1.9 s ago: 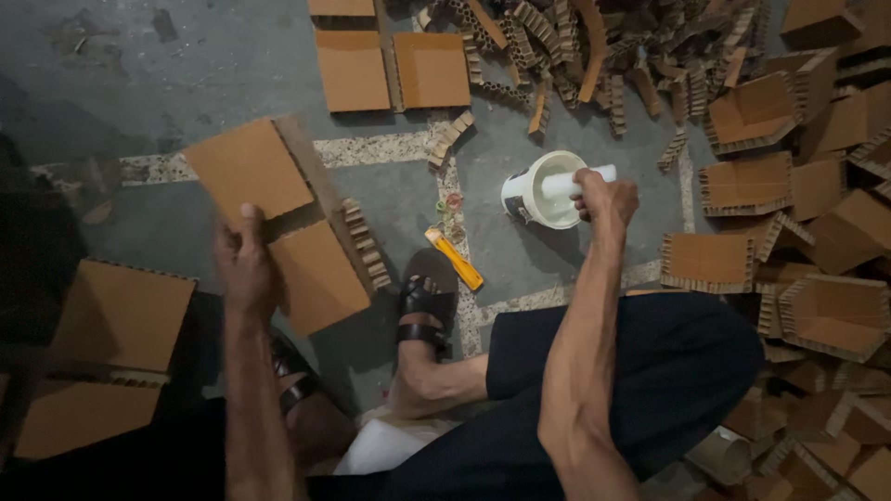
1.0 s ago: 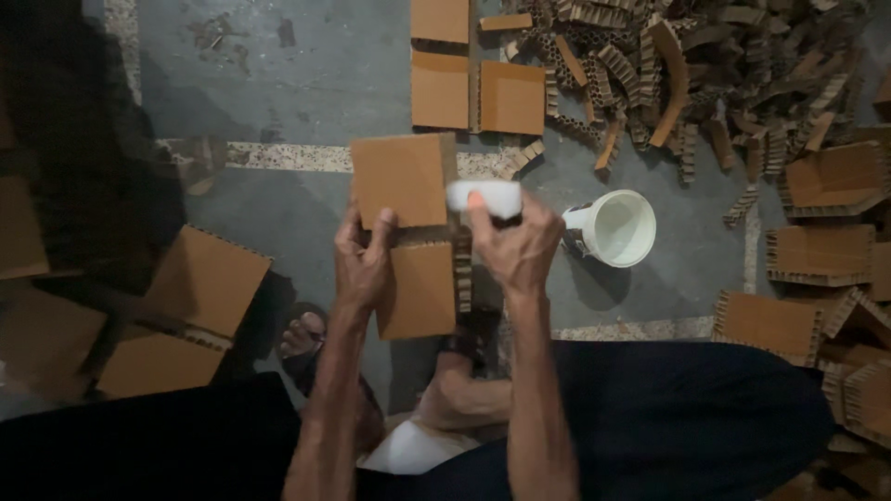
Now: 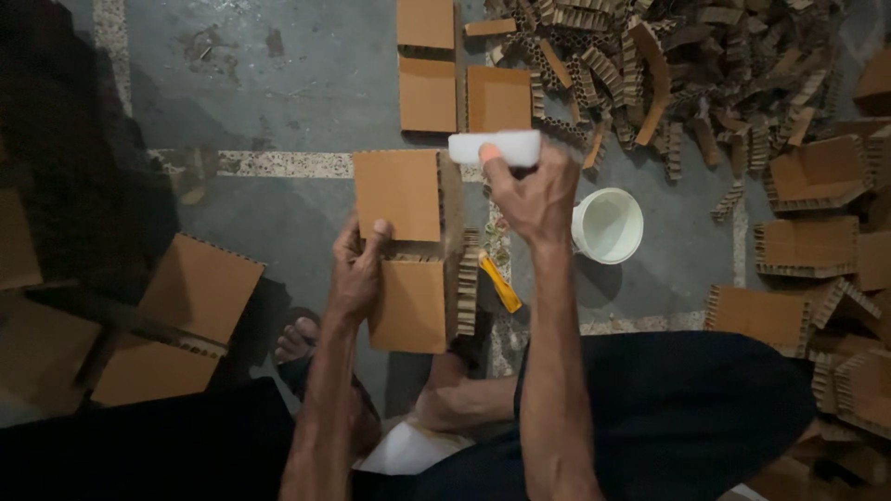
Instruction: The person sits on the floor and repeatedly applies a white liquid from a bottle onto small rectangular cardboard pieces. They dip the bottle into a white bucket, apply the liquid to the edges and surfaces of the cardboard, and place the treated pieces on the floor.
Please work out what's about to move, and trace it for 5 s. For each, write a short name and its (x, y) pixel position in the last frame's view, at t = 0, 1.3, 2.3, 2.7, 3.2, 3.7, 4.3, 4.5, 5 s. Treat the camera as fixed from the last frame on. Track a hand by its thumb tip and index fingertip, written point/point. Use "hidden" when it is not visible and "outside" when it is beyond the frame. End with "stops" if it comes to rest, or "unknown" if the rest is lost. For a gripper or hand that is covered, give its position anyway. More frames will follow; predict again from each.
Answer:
white foam glue applicator: (494, 149) (500, 197) (520, 174) (497, 252) (472, 271) (472, 253) (487, 270) (609, 224) (623, 225)
three-panel honeycomb cardboard piece: (415, 250) (420, 254) (418, 256) (414, 256) (404, 247) (395, 244) (401, 244) (403, 241) (354, 195)
left hand: (383, 224)/(389, 207) (390, 226)/(400, 213) (387, 222)/(401, 208) (383, 224)/(398, 212) (364, 219)/(376, 201) (353, 218)/(372, 201) (357, 216)/(373, 197) (350, 205)/(367, 217) (285, 206)/(312, 177)
right hand: (491, 156)/(497, 152) (497, 205)/(506, 197) (516, 188)/(527, 153) (499, 264)/(492, 229) (473, 291)/(462, 252) (473, 271)/(467, 237) (491, 284)/(481, 249) (600, 247)/(617, 219) (620, 232)/(633, 227)

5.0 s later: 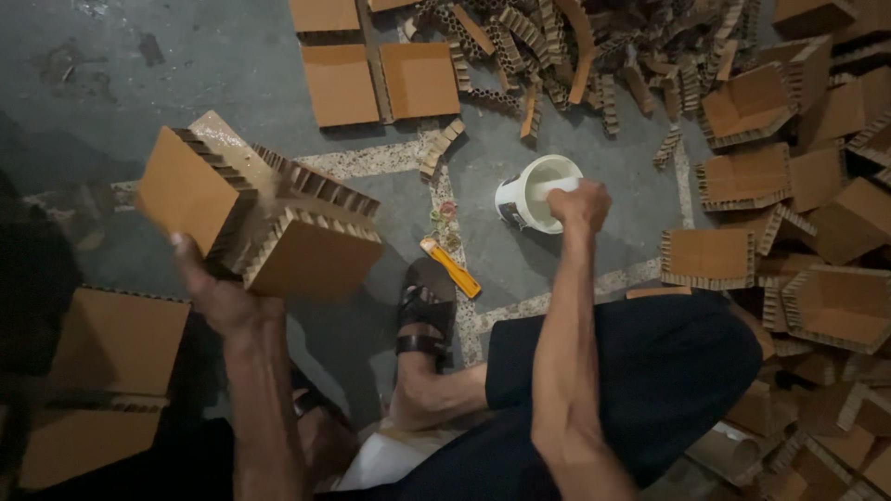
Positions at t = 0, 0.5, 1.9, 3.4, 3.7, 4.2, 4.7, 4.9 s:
white foam glue applicator: (560, 189) (570, 189) (370, 239) (554, 178) (573, 192) (575, 175) (494, 188) (397, 218)
three-panel honeycomb cardboard piece: (259, 212) (263, 190) (285, 200) (252, 188) (284, 222) (295, 207) (298, 197) (300, 198)
left hand: (176, 240)/(206, 200) (248, 236)/(259, 201) (272, 239)/(282, 212) (228, 248)/(238, 218) (268, 275)/(221, 301) (275, 279)/(245, 294) (300, 266)/(275, 277) (301, 269)/(277, 282)
right hand: (557, 196)/(570, 189) (578, 182)/(582, 201) (367, 246)/(372, 236) (549, 184)/(550, 178) (570, 199)/(585, 201) (576, 171)/(580, 184) (497, 190)/(498, 190) (391, 225)/(404, 213)

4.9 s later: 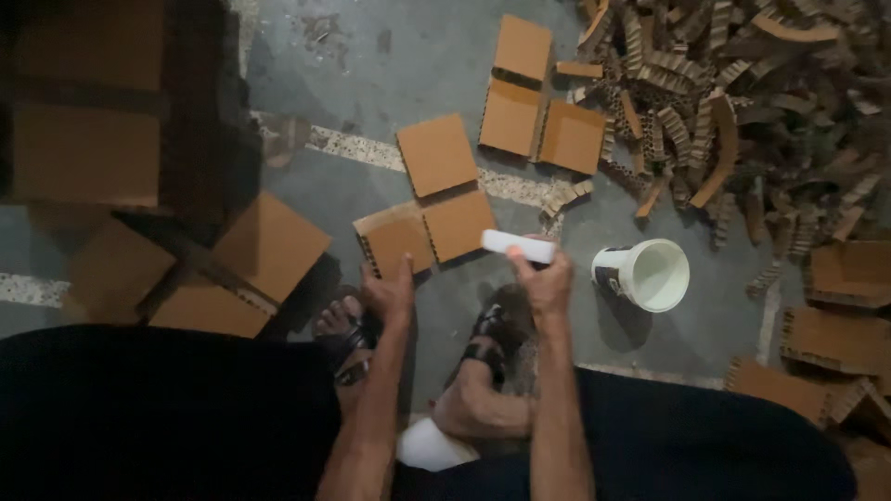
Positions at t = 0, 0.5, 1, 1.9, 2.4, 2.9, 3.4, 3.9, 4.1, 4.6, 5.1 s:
white foam glue applicator: (519, 246) (452, 257) (439, 215) (459, 216) (430, 194) (416, 142) (437, 217) (482, 224) (467, 229) (457, 221) (449, 190)
three-panel honeycomb cardboard piece: (432, 200) (429, 207) (426, 201) (428, 219) (422, 223) (419, 222) (429, 225) (418, 208) (413, 198) stops
left hand: (407, 259)/(381, 262) (408, 256)/(385, 261) (408, 256)/(386, 263) (408, 269)/(389, 267) (408, 273)/(386, 268) (408, 272)/(386, 268) (411, 273)/(382, 265) (378, 182)/(384, 133) (377, 181)/(376, 142) (425, 278)/(423, 255) (425, 274)/(424, 253)
right hand: (513, 251)/(526, 245) (446, 261)/(455, 245) (431, 216)/(439, 205) (449, 218)/(459, 212) (421, 190)/(432, 188) (408, 147)/(412, 140) (429, 219)/(436, 213) (471, 224)/(483, 213) (458, 230)/(466, 217) (448, 221)/(456, 211) (442, 193)/(451, 191)

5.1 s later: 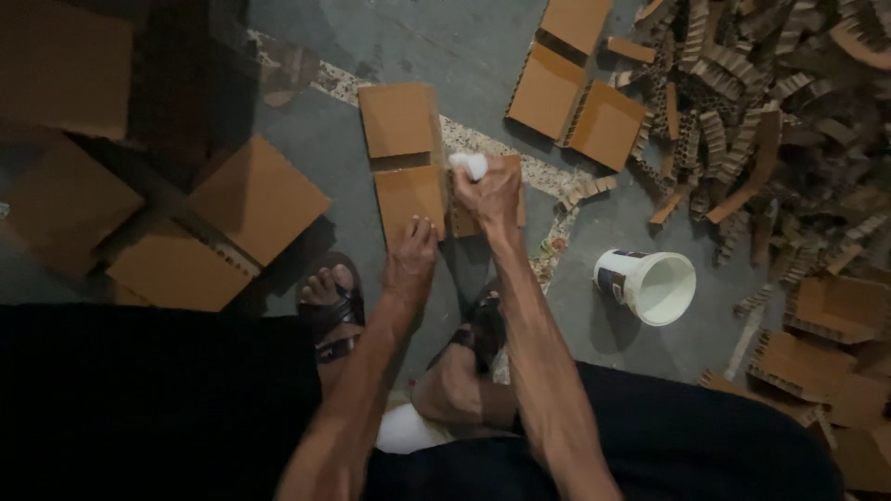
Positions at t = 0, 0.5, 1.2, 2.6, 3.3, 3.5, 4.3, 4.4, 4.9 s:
white foam glue applicator: (469, 166) (481, 227) (480, 238) (483, 242) (517, 253) (512, 245) (550, 231) (545, 235) (551, 250)
three-panel honeycomb cardboard piece: (430, 167) (430, 171) (432, 167) (432, 173) (432, 179) (434, 169) (511, 17) outside outside
left hand: (428, 252)/(431, 230) (426, 246)/(430, 236) (424, 250)/(428, 236) (425, 249)/(427, 230) (402, 223)/(387, 226) (402, 222)/(393, 223) (512, 4)/outside outside (354, 131)/(298, 65)
right hand: (461, 168)/(471, 167) (473, 227)/(484, 222) (470, 238)/(483, 222) (475, 243)/(487, 233) (510, 250)/(509, 247) (507, 244)/(505, 245) (542, 220)/(535, 218) (540, 230)/(533, 229) (544, 245)/(538, 242)

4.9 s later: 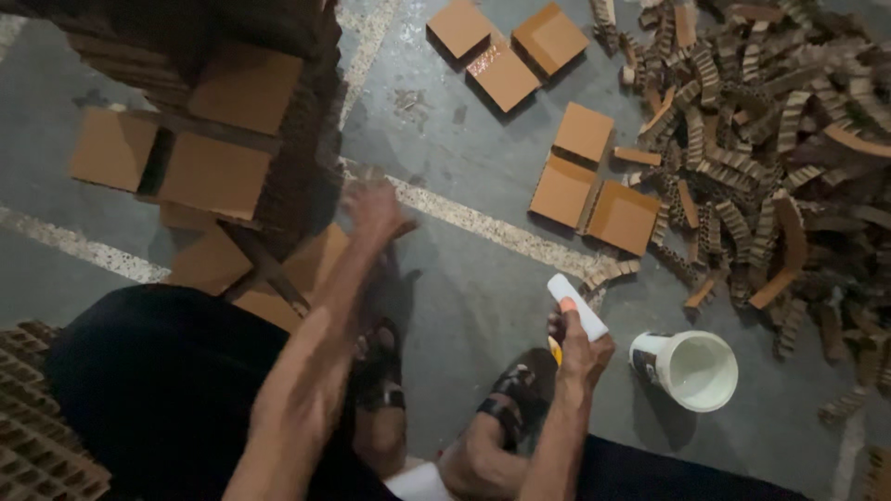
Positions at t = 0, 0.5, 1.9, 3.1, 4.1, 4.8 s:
white foam glue applicator: (578, 308) (590, 303) (720, 366) (579, 308) (574, 342) (574, 338)
three-panel honeycomb cardboard piece: (269, 280) (288, 282) (494, 302) (549, 276) (527, 264) (520, 259)
left hand: (415, 223)/(379, 182) (378, 256)/(352, 219) (471, 315)/(417, 285) (493, 270)/(477, 248) (468, 260)/(473, 241) (465, 257)/(469, 241)
right hand: (569, 302)/(566, 302) (580, 296)/(577, 295) (706, 358)/(728, 373) (576, 313)/(587, 300) (576, 349)/(580, 339) (566, 345)/(575, 329)

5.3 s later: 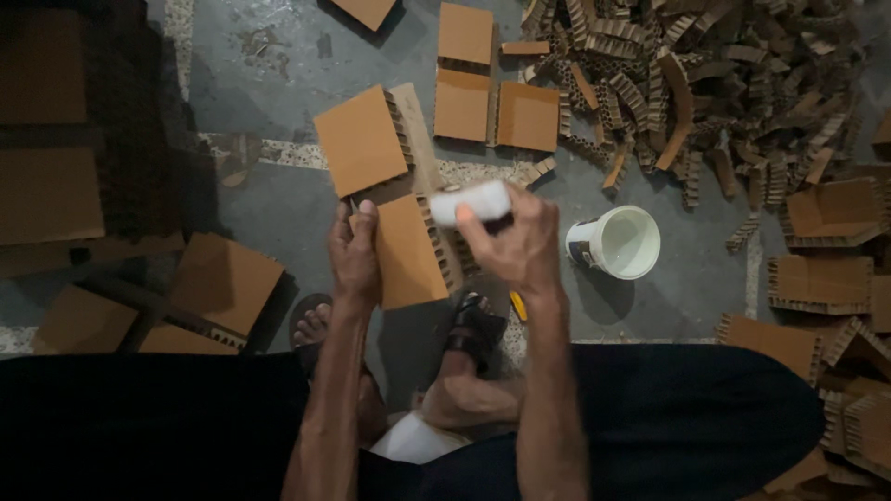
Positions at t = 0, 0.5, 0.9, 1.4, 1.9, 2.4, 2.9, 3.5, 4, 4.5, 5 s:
white foam glue applicator: (469, 205) (480, 181) (492, 250) (485, 269) (490, 254) (683, 229) (662, 229) (638, 234) (497, 213) (494, 218) (515, 178)
three-panel honeycomb cardboard piece: (393, 198) (402, 191) (393, 193) (398, 196) (406, 199) (417, 205) (407, 209) (424, 217) (433, 233) (430, 238) (441, 240)
left hand: (365, 204)/(373, 192) (364, 200)/(375, 183) (357, 203)/(374, 187) (362, 203)/(371, 183) (377, 209)/(377, 191) (399, 221)/(370, 174) (372, 201)/(381, 189) (388, 200)/(373, 179) (400, 217)/(388, 184) (395, 223)/(384, 191) (406, 222)/(404, 197)
right hand: (465, 213)/(469, 198) (477, 193)/(482, 182) (493, 254)/(495, 247) (481, 275)/(489, 261) (482, 261)/(488, 249) (678, 227)/(695, 222) (659, 227)/(672, 236) (655, 231)/(637, 233) (492, 211)/(498, 202) (486, 226)/(490, 214) (510, 187)/(518, 176)

